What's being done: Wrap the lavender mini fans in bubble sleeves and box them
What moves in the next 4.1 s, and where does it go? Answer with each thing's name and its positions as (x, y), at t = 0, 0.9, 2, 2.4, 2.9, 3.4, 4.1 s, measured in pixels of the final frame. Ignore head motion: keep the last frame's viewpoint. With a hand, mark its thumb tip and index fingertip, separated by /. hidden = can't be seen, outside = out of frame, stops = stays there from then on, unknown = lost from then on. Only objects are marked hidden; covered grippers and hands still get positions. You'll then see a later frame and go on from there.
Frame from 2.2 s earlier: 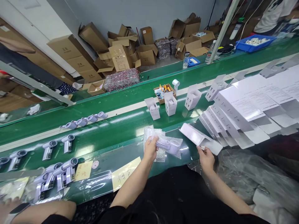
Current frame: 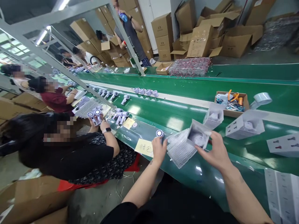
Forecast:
lavender mini fan: (198, 138) (192, 113) stops
clear bubble sleeve: (198, 136) (192, 111) stops
white fan box: (198, 137) (190, 113) stops
lavender mini fan: (160, 138) (198, 160) (199, 202) (211, 202) (212, 202) (213, 207) (208, 216)
clear bubble sleeve: hidden (184, 147) (198, 155) (208, 156) (201, 164) (209, 185) (211, 194)
left hand: (167, 141)/(165, 138) (174, 161)/(179, 159) (192, 173)/(198, 171) (207, 184)/(211, 184) (209, 181)/(212, 181) (204, 187)/(210, 185) (214, 191)/(217, 175)
right hand: (198, 145)/(204, 131) (205, 159)/(204, 157) (204, 187)/(207, 178) (213, 185)/(215, 181) (209, 185)/(211, 182) (212, 187)/(214, 188) (246, 213)/(258, 205)

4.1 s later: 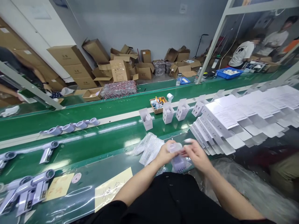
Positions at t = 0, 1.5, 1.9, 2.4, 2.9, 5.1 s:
lavender mini fan: (177, 156) (177, 137) (183, 135) (181, 142) hidden hidden
clear bubble sleeve: (178, 156) (177, 136) (184, 134) (180, 141) hidden hidden
white fan box: (197, 136) (177, 143) (183, 144) (182, 141) hidden hidden
left hand: (178, 153)/(175, 144) (173, 136)/(171, 131) (180, 135)/(179, 133) (179, 146)/(178, 141) (160, 159)/(151, 154) unknown
right hand: (190, 146)/(191, 140) (177, 147)/(178, 139) (179, 149)/(179, 139) unknown

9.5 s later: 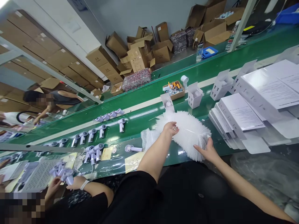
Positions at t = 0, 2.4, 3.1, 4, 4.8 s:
bundle of bubble sleeves: (185, 133) (171, 138) (174, 136) (170, 138) (168, 137)
white tie string: (189, 131) hidden hidden (164, 136) (158, 132)
left hand: (176, 123)/(177, 123) (134, 150)/(134, 148) (149, 142)/(149, 143) (150, 140)/(153, 141) (153, 138)/(154, 140)
right hand: (195, 146)/(209, 136) (187, 136)/(187, 130) (152, 141)/(152, 141) (156, 137)/(159, 137) (157, 137)/(159, 138)

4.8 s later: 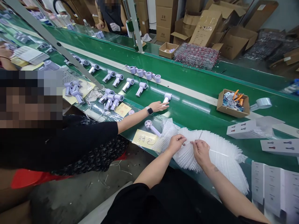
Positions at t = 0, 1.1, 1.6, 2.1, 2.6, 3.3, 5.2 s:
bundle of bubble sleeves: (210, 156) (212, 158) (210, 157) (212, 155) (220, 158) (218, 154) (204, 154)
white tie string: (198, 138) (195, 132) (195, 141) (253, 171) (250, 178) (262, 188) hidden
left hand: (187, 139)/(187, 141) (183, 139)/(184, 140) (186, 142)/(187, 144) (173, 142)/(174, 144) (234, 170)/(233, 160) (258, 190)/(243, 172) (170, 142)/(169, 137)
right hand: (193, 143)/(192, 143) (196, 140)/(195, 138) (202, 145)/(199, 137) (275, 174)/(276, 168) (244, 172)/(242, 178) (258, 191)/(253, 190) (213, 162)/(223, 156)

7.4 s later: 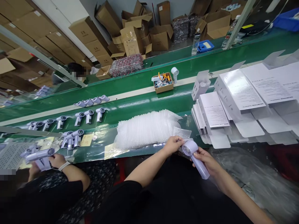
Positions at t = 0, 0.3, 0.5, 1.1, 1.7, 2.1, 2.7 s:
lavender mini fan: (196, 159) (193, 168) (193, 174) (191, 177) (184, 173) (168, 154) (126, 121)
clear bubble sleeve: (182, 135) (179, 136) (190, 137) (185, 144) (186, 170) (170, 151) (129, 120)
left hand: (184, 142)/(185, 143) (181, 153)/(183, 154) (183, 157)/(186, 157) (181, 161)/(182, 160) (180, 162)/(185, 155) (172, 147)/(171, 144) (115, 112)/(121, 114)
right hand: (193, 154)/(191, 148) (190, 161)/(189, 155) (188, 164)/(188, 155) (188, 167)/(192, 165) (200, 174)/(201, 174) (197, 142)/(207, 139) unknown

